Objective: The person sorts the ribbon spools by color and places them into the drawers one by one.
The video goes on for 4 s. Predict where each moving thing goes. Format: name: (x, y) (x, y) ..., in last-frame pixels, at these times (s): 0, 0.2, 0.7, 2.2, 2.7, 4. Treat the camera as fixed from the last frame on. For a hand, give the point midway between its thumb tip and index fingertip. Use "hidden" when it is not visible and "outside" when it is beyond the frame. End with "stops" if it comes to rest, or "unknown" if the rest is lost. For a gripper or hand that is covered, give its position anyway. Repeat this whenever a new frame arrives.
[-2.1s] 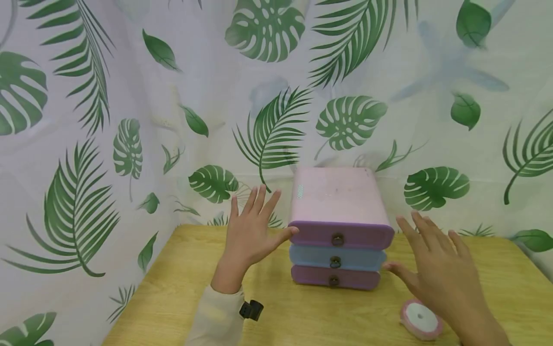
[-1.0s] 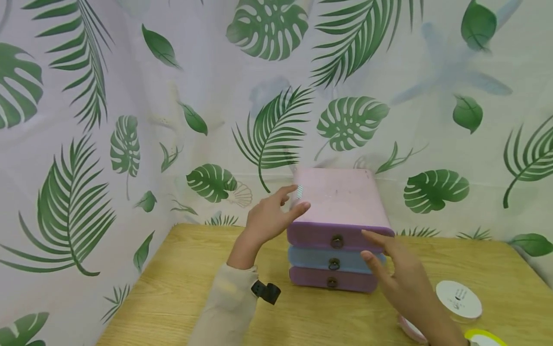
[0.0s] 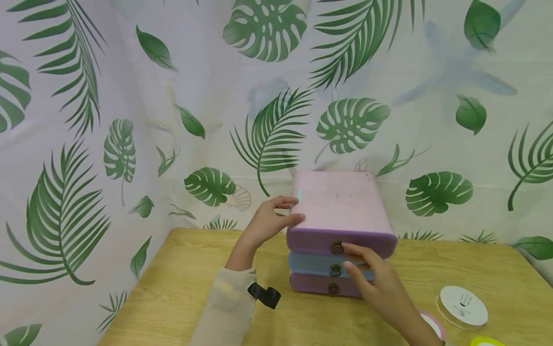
purple top drawer with ring pull: (341, 242) (341, 242) (342, 243) (345, 263) (347, 273) (347, 274)
right hand: (346, 248) (344, 247) (340, 244) (343, 277) (348, 293) (359, 310)

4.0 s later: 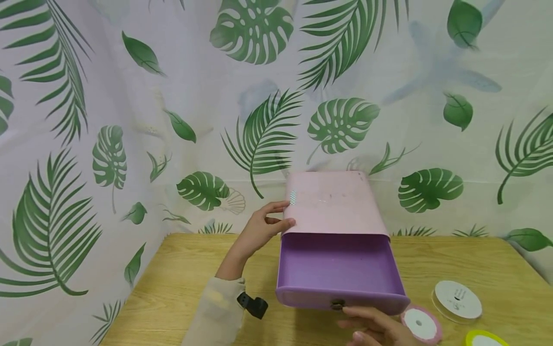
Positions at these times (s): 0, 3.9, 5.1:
yellow ribbon spool: (487, 340) hidden (442, 262)

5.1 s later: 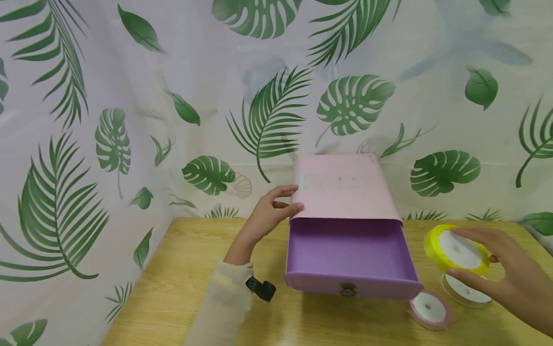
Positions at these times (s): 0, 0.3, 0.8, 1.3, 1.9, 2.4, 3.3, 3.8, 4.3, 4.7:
yellow ribbon spool: (457, 250) (441, 245) (414, 240) (387, 242) (370, 250) (363, 251) (356, 261) stops
right hand: (444, 244) (428, 240) (404, 238) (379, 240) (364, 248) (360, 248) (357, 247) (361, 241) (376, 235) (386, 244)

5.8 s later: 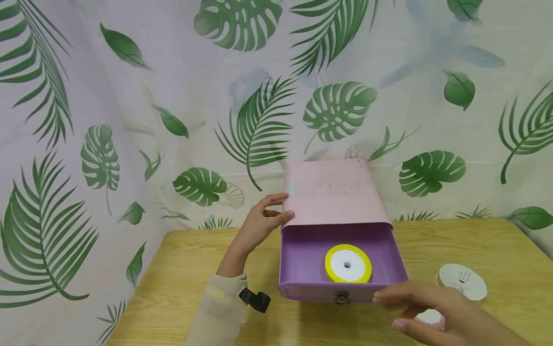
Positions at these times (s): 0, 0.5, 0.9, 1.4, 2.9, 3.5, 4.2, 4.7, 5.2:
purple top drawer with ring pull: (342, 265) (342, 265) (342, 265) (342, 265) (343, 265) (343, 263) (343, 251) (340, 244) (339, 238)
right hand: (388, 299) (381, 304) (372, 299) (363, 299) (343, 300) (338, 284) (337, 259) (336, 246) (334, 239)

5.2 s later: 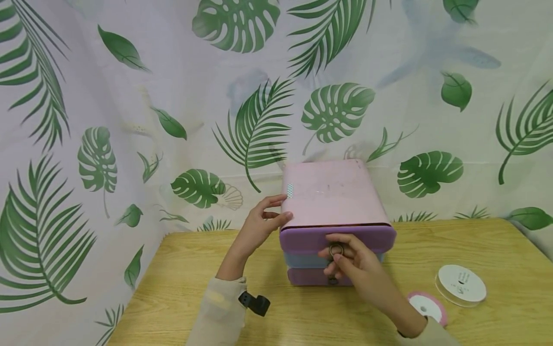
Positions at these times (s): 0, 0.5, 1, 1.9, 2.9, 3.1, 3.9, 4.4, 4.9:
right hand: (333, 240) (332, 233) (332, 235) (346, 253) (332, 262) stops

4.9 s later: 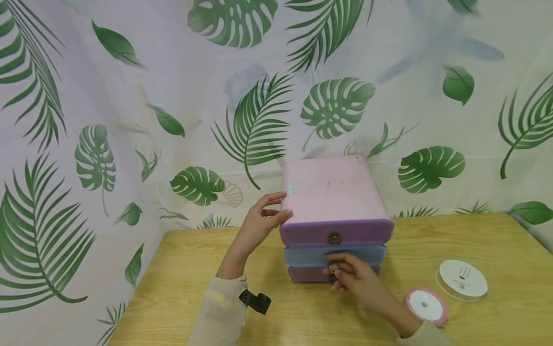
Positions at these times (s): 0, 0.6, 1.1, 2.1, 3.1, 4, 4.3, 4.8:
blue drawer with ring pull: (334, 257) (335, 258) (335, 258) (337, 262) (340, 277) (340, 281) stops
right hand: (334, 257) (335, 259) (334, 259) (334, 262) (341, 288) (342, 302) (343, 304) (351, 304)

